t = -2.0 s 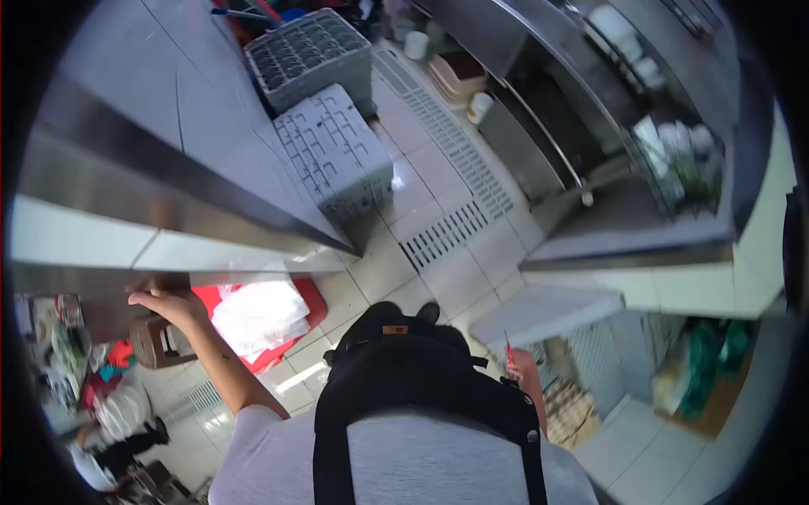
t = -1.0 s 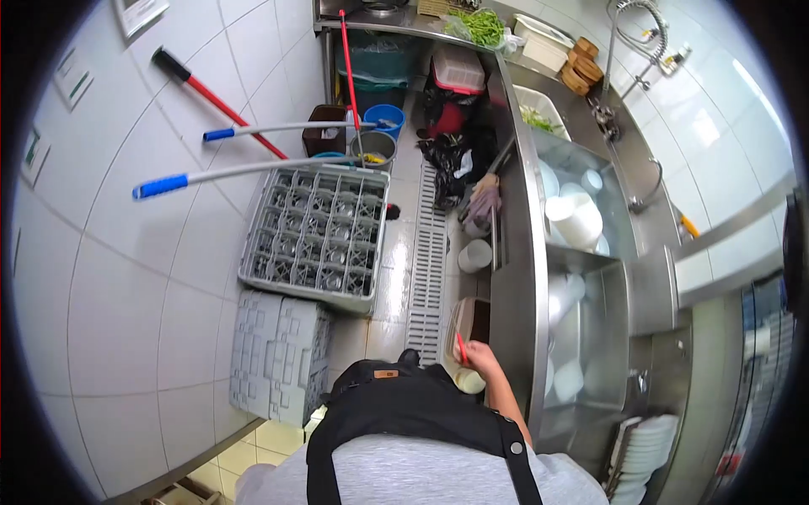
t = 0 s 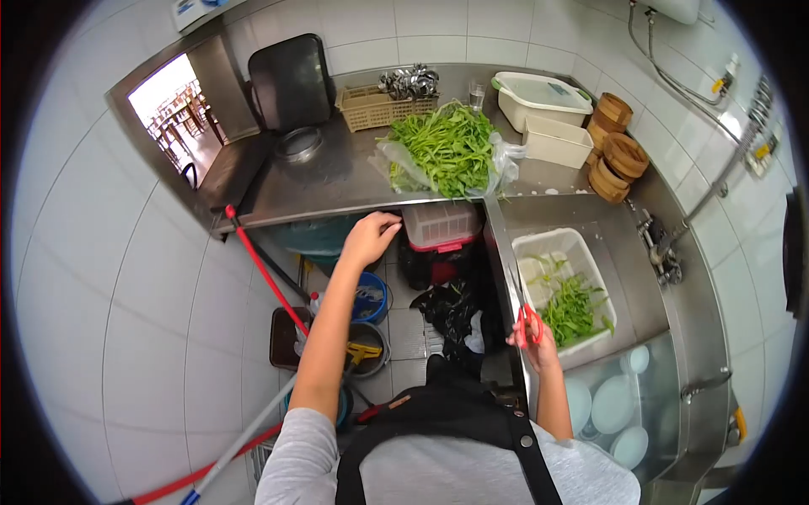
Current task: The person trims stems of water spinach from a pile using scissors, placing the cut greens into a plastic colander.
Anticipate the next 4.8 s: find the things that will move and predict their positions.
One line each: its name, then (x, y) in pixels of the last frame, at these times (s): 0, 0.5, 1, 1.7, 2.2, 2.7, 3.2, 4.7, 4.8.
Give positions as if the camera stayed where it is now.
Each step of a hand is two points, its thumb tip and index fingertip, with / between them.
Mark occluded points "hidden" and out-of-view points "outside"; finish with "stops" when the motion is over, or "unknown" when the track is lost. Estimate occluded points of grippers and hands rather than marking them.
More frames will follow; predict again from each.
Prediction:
red-handled scissors: (525, 308) (493, 177) (481, 126) (502, 152) (493, 158) (485, 160) (485, 161) (475, 158) (474, 155)
tangled bunch of water spinach: hidden hidden (461, 63) (444, 119) (456, 81) (456, 89) (451, 95) (405, 71) (400, 73)
left hand: (398, 230)/(397, 224) (463, 130)/(457, 129) (455, 61)/(458, 65) (431, 117)/(432, 115) (436, 85)/(435, 84) (436, 87)/(437, 90) (437, 94)/(438, 94) (406, 72)/(409, 69) (404, 71)/(407, 69)
right hand: (535, 321)/(516, 325) (495, 187)/(484, 194) (487, 131)/(469, 140) (512, 156)/(491, 169) (502, 161)/(481, 174) (493, 161)/(475, 176) (484, 168)/(476, 174) (474, 163)/(468, 172) (473, 160)/(466, 171)

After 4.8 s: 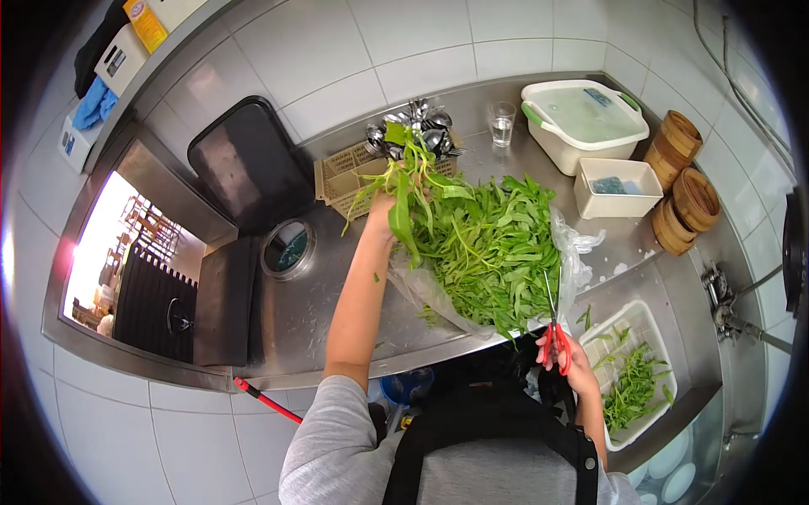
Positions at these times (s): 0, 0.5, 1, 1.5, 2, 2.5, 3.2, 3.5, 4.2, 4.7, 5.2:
red-handled scissors: (555, 324) (557, 313) (564, 319) (551, 315) (550, 325) (549, 326) (601, 331) (638, 365) (639, 391) (567, 347) (617, 354)
tangled bunch of water spinach: (407, 179) (372, 158) (289, 235) hidden hidden hidden hidden hidden hidden hidden hidden
water spinach stem: hidden hidden hidden hidden (476, 197) (474, 190) (608, 259) (647, 325) hidden hidden hidden
water spinach stem: hidden hidden hidden hidden hidden hidden hidden hidden hidden (510, 239) (576, 215)
left hand: (415, 176)/(418, 164) (402, 156)/(413, 150) (287, 235)/(283, 233) (431, 249)/(436, 240) (450, 195)/(452, 187) (466, 206)/(468, 203) (591, 262)/(593, 258) (636, 327)/(637, 321) (548, 278)/(534, 261) (489, 246)/(488, 247) (547, 220)/(544, 228)
right hand: (560, 353)/(542, 341) (562, 346)/(542, 329) (575, 338)/(550, 332) (557, 338)/(540, 331) (553, 353)/(539, 343) (545, 359)/(537, 343) (605, 357)/(580, 353) (638, 378)/(617, 375) (648, 396)/(628, 394) (567, 372)/(561, 366) (615, 366)/(612, 360)

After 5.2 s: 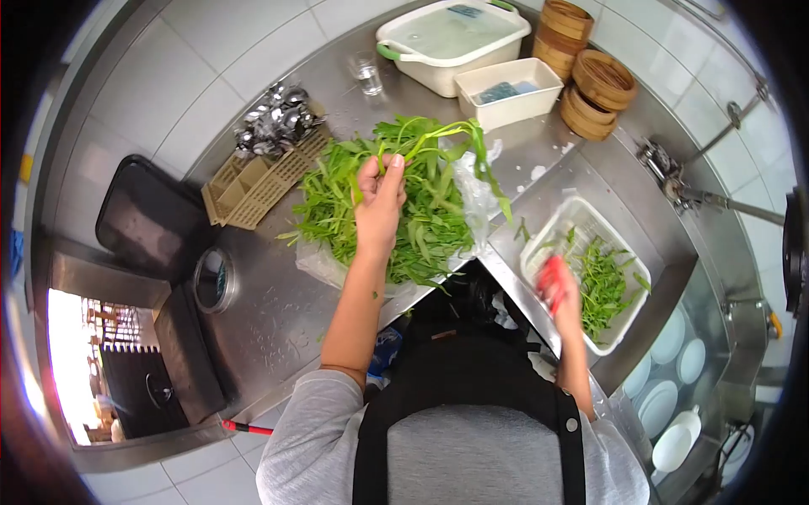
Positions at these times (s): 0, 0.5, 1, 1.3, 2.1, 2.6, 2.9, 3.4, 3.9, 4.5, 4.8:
red-handled scissors: (552, 270) (619, 296) (599, 270) (576, 271) (588, 294) (617, 283) (585, 260) (558, 246) (534, 259) (503, 258) (457, 255)
white plastic colander: (588, 274) (573, 257) stops
water spinach stem: (430, 139) (469, 165) (554, 192) (575, 209) (587, 242) (343, 201) (184, 260) hidden hidden hidden hidden
water spinach stem: hidden hidden hidden hidden hidden hidden hidden hidden (320, 166) (345, 140) (365, 144)
left hand: (396, 158)/(397, 168) (438, 179)/(439, 184) (537, 195)/(533, 200) (569, 210)/(563, 213) (587, 245)/(582, 240) (375, 201)/(349, 196) (193, 258)/(181, 271) (349, 221)/(345, 231) (333, 201)/(318, 199) (342, 193)/(330, 178) (348, 188)/(338, 177)
right hand: (554, 285)/(550, 277) (609, 293)/(628, 302) (594, 288)/(584, 283) (570, 291)/(561, 298) (585, 302)/(574, 310) (623, 281)/(604, 285) (592, 259)/(573, 266) (558, 251)/(543, 261) (529, 270)/(519, 279) (496, 277)/(495, 282) (456, 276)/(460, 279)

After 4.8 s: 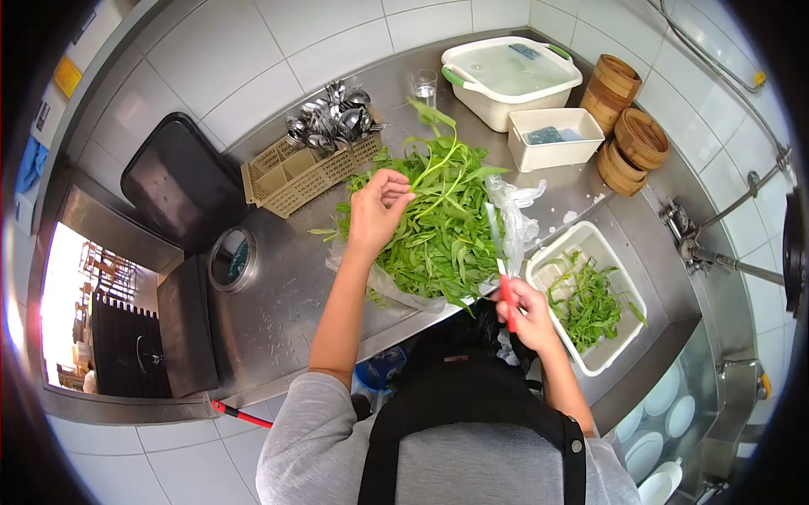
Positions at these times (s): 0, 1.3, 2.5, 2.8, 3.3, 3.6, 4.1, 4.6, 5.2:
red-handled scissors: (503, 278) (599, 327) (560, 296) (581, 317) (601, 333) (598, 341) (594, 311) (558, 288) (554, 292)
water spinach stem: (437, 159) (610, 276) hidden hidden hidden hidden hidden hidden hidden
water spinach stem: hidden hidden (546, 225) (593, 257) (614, 285) (594, 281) hidden hidden hidden
water spinach stem: hidden hidden hidden hidden hidden hidden (359, 225) (371, 200) (365, 149)
left hand: (412, 197)/(405, 183) (583, 279)/(589, 270) (515, 234)/(512, 223) (566, 258)/(566, 248) (595, 287)/(593, 277) (587, 286)/(581, 275) (370, 223)/(358, 225) (376, 205)/(367, 204) (349, 172)/(361, 172)
right hand: (499, 296)/(501, 300) (594, 338)/(583, 348) (559, 319)/(549, 325) (577, 338)/(568, 344) (595, 346)/(581, 354) (600, 340)/(586, 345) (596, 310)/(582, 318) (556, 298)/(544, 308) (547, 305)/(538, 314)

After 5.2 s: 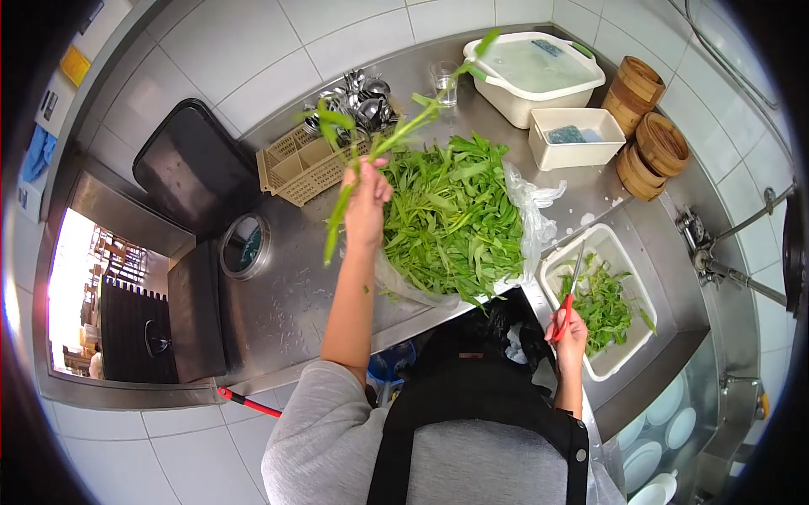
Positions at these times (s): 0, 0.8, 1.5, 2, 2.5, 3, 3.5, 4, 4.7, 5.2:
red-handled scissors: (569, 297) (606, 323) (605, 320) (567, 292) (542, 296) (554, 301) (610, 316) (624, 337) (573, 294) (568, 303)
water spinach stem: (386, 143) (606, 273) (316, 199) hidden hidden hidden hidden hidden hidden hidden
water spinach stem: hidden hidden hidden hidden (446, 186) (554, 197) (625, 276) hidden hidden hidden
water spinach stem: hidden hidden hidden hidden hidden hidden hidden hidden (457, 145) (537, 190)
left hand: (369, 165)/(382, 166) (598, 273)/(599, 283) (318, 210)/(329, 206) (270, 225)/(251, 223) (429, 199)/(422, 193) (530, 179)/(533, 188) (616, 271)/(614, 274) (440, 190)/(439, 192) (424, 180)/(414, 173) (503, 206)/(507, 195)
right hand: (561, 309)/(552, 318) (598, 336)/(585, 345) (600, 327)/(587, 335) (565, 300)/(554, 310) (533, 311)/(529, 319) (550, 326)/(537, 327) (611, 327)/(591, 331) (632, 339)/(611, 339) (574, 309)/(556, 314) (569, 330)/(553, 331)

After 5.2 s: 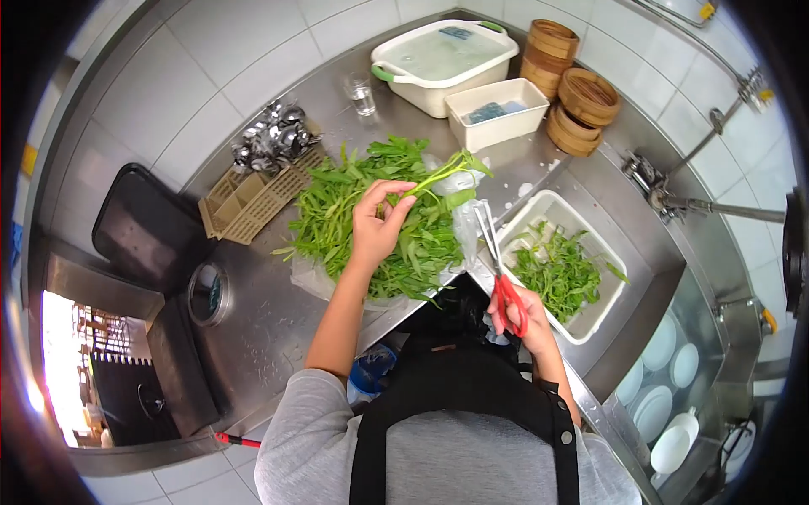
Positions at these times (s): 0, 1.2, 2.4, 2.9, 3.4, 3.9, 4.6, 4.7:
red-handled scissors: (501, 278) (573, 306) (549, 272) (494, 286) (567, 289) (566, 291) (564, 278) (560, 266)
water spinach stem: (440, 174) (577, 242) hidden hidden hidden hidden hidden hidden
water spinach stem: hidden hidden (334, 219) (435, 182) (550, 231) (532, 248) (180, 268) (200, 273)
left hand: (410, 199)/(411, 187) (543, 249)/(556, 243) (333, 224)/(322, 222) (408, 196)/(394, 192) (523, 233)/(520, 223) (536, 252)/(535, 243) (196, 284)/(176, 277) (210, 277)/(192, 268)
right hand: (506, 305)/(494, 309) (570, 335)/(557, 327) (552, 284)/(537, 293) (502, 315)/(486, 315) (577, 310)/(545, 315) (567, 295)/(551, 303) (566, 275)/(555, 279) (558, 269)/(548, 276)

